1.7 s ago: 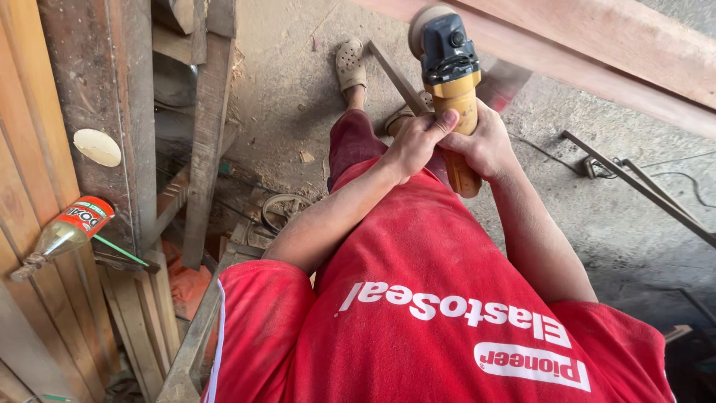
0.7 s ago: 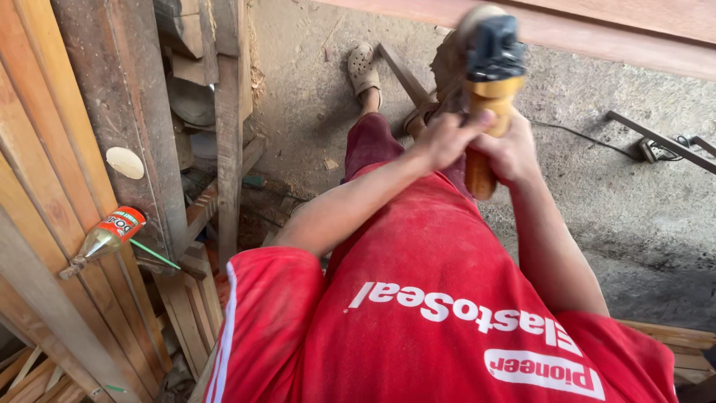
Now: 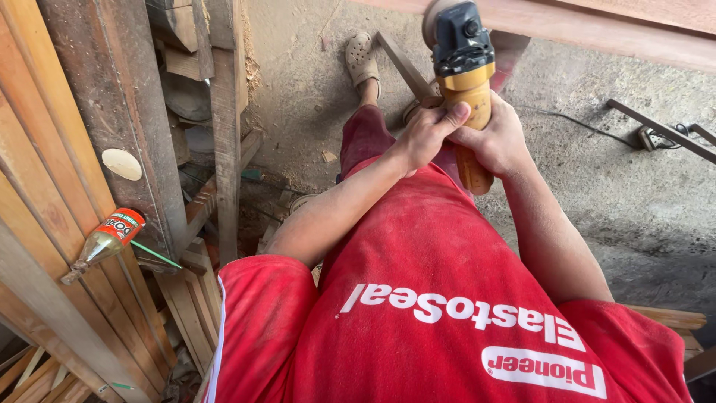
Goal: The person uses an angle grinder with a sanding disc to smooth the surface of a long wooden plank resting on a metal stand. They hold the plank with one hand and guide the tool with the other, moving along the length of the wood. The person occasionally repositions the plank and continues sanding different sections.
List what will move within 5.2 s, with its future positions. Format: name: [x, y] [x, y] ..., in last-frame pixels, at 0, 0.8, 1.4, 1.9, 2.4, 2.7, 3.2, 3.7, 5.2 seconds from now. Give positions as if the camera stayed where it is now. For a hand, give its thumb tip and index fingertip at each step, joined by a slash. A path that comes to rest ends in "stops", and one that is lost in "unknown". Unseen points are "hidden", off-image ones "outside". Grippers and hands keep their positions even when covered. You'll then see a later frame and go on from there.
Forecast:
yellow and black angle grinder: [467, 92] [430, 75] [401, 59] [474, 75] [492, 68] [560, 89] [532, 65] [601, 101] [424, 76]
left hand: [464, 102]/[475, 109] [425, 86]/[438, 97] [402, 74]/[414, 83] [472, 86]/[469, 93] [490, 78]/[485, 91] [561, 100]/[536, 120] [532, 80]/[518, 93] [599, 110]/[562, 129] [423, 95]/[440, 101]
right hand: [448, 126]/[455, 95] [413, 111]/[422, 83] [393, 98]/[401, 70] [455, 106]/[459, 81] [474, 100]/[482, 73] [540, 115]/[546, 95] [520, 101]/[528, 78] [590, 120]/[593, 104] [418, 119]/[421, 94]

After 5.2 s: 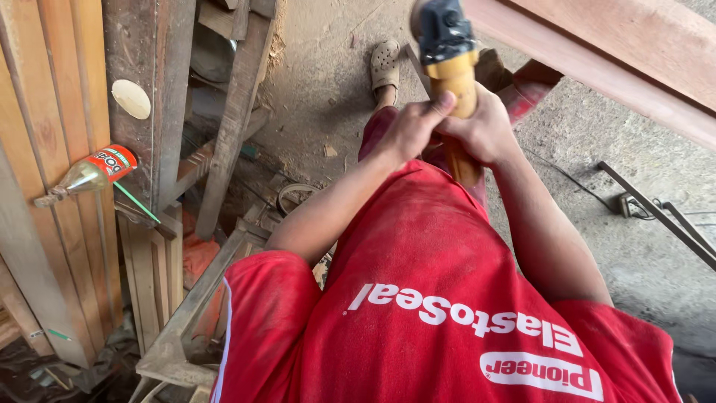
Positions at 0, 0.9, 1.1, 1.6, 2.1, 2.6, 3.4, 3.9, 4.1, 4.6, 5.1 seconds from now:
yellow and black angle grinder: [452, 78] [363, 43] [413, 61] [518, 101] [618, 157] [631, 157] [619, 208] [620, 218] [605, 220] [609, 218] [613, 106]
left hand: [448, 96]/[462, 110] [355, 55]/[389, 70] [405, 72]/[428, 91] [516, 111]/[516, 116] [556, 207]/[587, 168] [520, 168]/[575, 166] outside outside outside outside [511, 207]/[566, 189]
right hand: [438, 118]/[446, 96] [358, 84]/[373, 58] [394, 97]/[407, 72] [496, 128]/[503, 107] [588, 166]/[587, 144] [612, 167]/[605, 143] [605, 217]/[599, 194] [608, 226]/[601, 202] [597, 225]/[589, 202] [595, 226]/[590, 200] [576, 137]/[578, 105]

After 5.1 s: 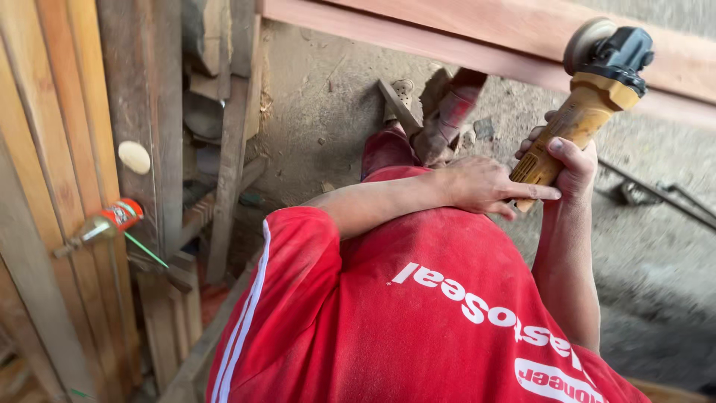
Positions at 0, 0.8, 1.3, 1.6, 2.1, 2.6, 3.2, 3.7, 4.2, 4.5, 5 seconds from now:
yellow and black angle grinder: [582, 114] [335, 88] [340, 104] [345, 120] [292, 76] [356, 90] [389, 99] [285, 90] [327, 84] [372, 90] [462, 101]
left hand: [513, 219]/[559, 193] [329, 109]/[367, 102] [333, 120]/[365, 120] [341, 122]/[369, 132] [284, 90]/[332, 97] [355, 98]/[385, 119] [382, 115]/[402, 151] [275, 99]/[325, 112] [310, 93]/[359, 97] [363, 98]/[398, 113] [461, 111]/[466, 135]
right hand: [555, 146]/[552, 119] [335, 129]/[341, 104] [341, 143]/[348, 121] [337, 149]/[345, 132] [294, 113]/[303, 96] [351, 126]/[358, 106] [379, 140]/[388, 117] [284, 125]/[288, 103] [328, 119]/[332, 99] [367, 126]/[372, 104] [445, 135]/[452, 112]

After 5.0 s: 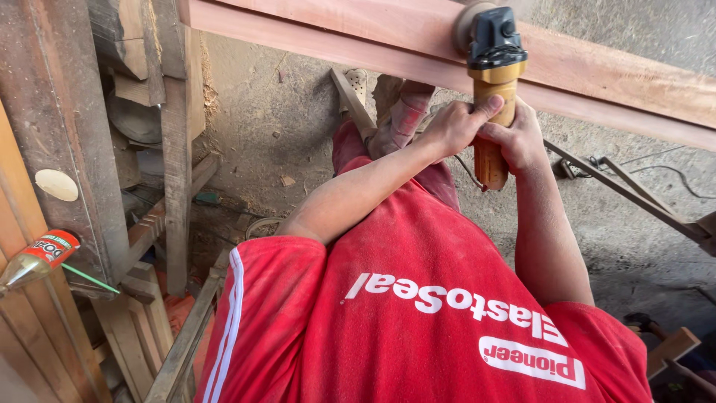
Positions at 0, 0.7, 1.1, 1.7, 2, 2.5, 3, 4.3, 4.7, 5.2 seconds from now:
yellow and black angle grinder: [493, 92] [507, 119] [531, 140] [539, 212] [549, 240] [583, 212] [593, 190] [510, 90] [501, 75] [480, 78]
long reddish wooden plank: [548, 74] [548, 74] [548, 74] [548, 74] [548, 74] [548, 74] [548, 74] [505, 50] [481, 46] [473, 74]
left hand: [498, 102]/[487, 124] [459, 180]/[488, 152] [463, 202]/[489, 201] [431, 186]/[428, 174] [403, 175]/[399, 169] [380, 195]/[367, 196] [402, 208]/[408, 200] outside outside outside
right hand: [481, 126]/[482, 103] [487, 128]/[491, 119] [508, 144]/[501, 134] [547, 215]/[536, 195] [562, 243]/[549, 223] [583, 220]/[570, 194] [583, 210]/[573, 181] [486, 124]/[492, 92] [478, 107]/[489, 78] [457, 113]/[463, 84]

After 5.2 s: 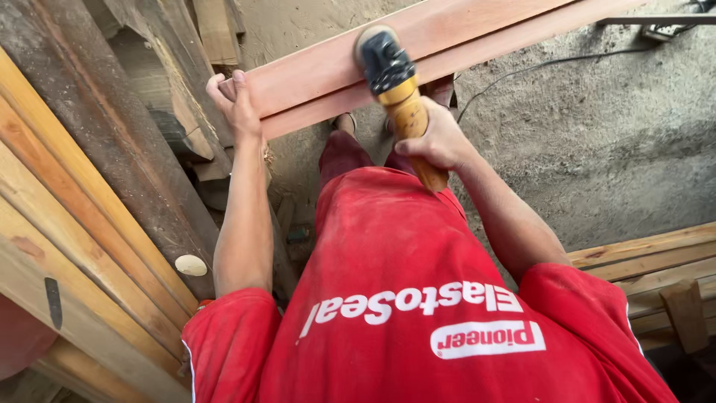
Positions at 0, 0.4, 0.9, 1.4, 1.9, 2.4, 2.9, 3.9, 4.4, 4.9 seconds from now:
yellow and black angle grinder: [404, 106] [445, 98] [416, 101] [485, 90] [447, 96] [394, 94] [470, 77] [404, 80] [518, 62] [586, 62]
long reddish wooden plank: [447, 39] [386, 59] [352, 69] [371, 65] [366, 64] [341, 68] [382, 54] [418, 44] [409, 45] [417, 42]
left hand: [235, 83]/[223, 84] [237, 80]/[212, 74] [295, 70]/[261, 46] [278, 73]/[255, 51] [275, 71]/[252, 50] [275, 68]/[251, 47] [275, 67]/[251, 45] [282, 62]/[258, 39] stops
right hand: [398, 153]/[396, 117] [430, 135]/[433, 105] [407, 128]/[410, 106] [466, 102]/[469, 92] [432, 117]/[436, 101] [386, 119]/[393, 98] [456, 96]/[460, 80] [398, 105]/[403, 84] [503, 65]/[505, 53] [588, 27]/[587, 17]

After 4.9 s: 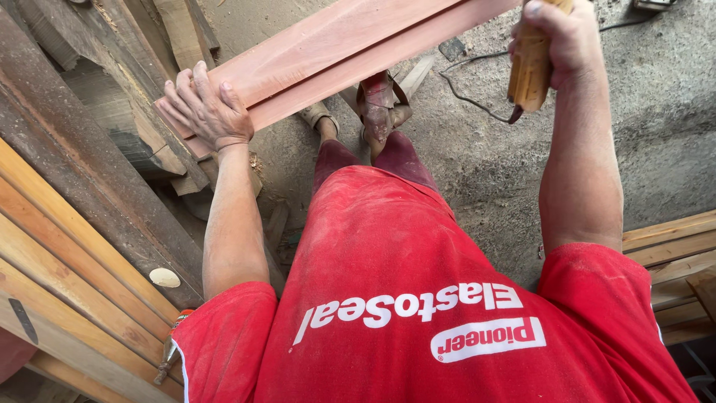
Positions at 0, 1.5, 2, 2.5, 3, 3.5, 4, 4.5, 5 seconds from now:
yellow and black angle grinder: [535, 50] [359, 84] [435, 62] [471, 55] [507, 50] [343, 101] [490, 47] [598, 23] [654, 15]
long reddish wooden plank: [358, 45] [377, 31] [357, 50] [366, 48] [358, 56] [366, 54] [400, 36] [426, 29] [426, 29]
left hand: [224, 81]/[199, 62] [226, 83]/[201, 63] [227, 86]/[202, 67] [224, 88]/[201, 68] [221, 99]/[200, 79] [229, 96]/[206, 74] [367, 68]/[338, 27] [390, 56]/[347, 9] [362, 72]/[318, 30]
right hand: [529, 12]/outside [360, 114]/[368, 88] [419, 83]/[422, 64] [454, 74]/[459, 56] [489, 53]/[493, 40] [339, 127]/[345, 101] [473, 64]/[478, 47] [580, 28]/[583, 12] [644, 1]/outside

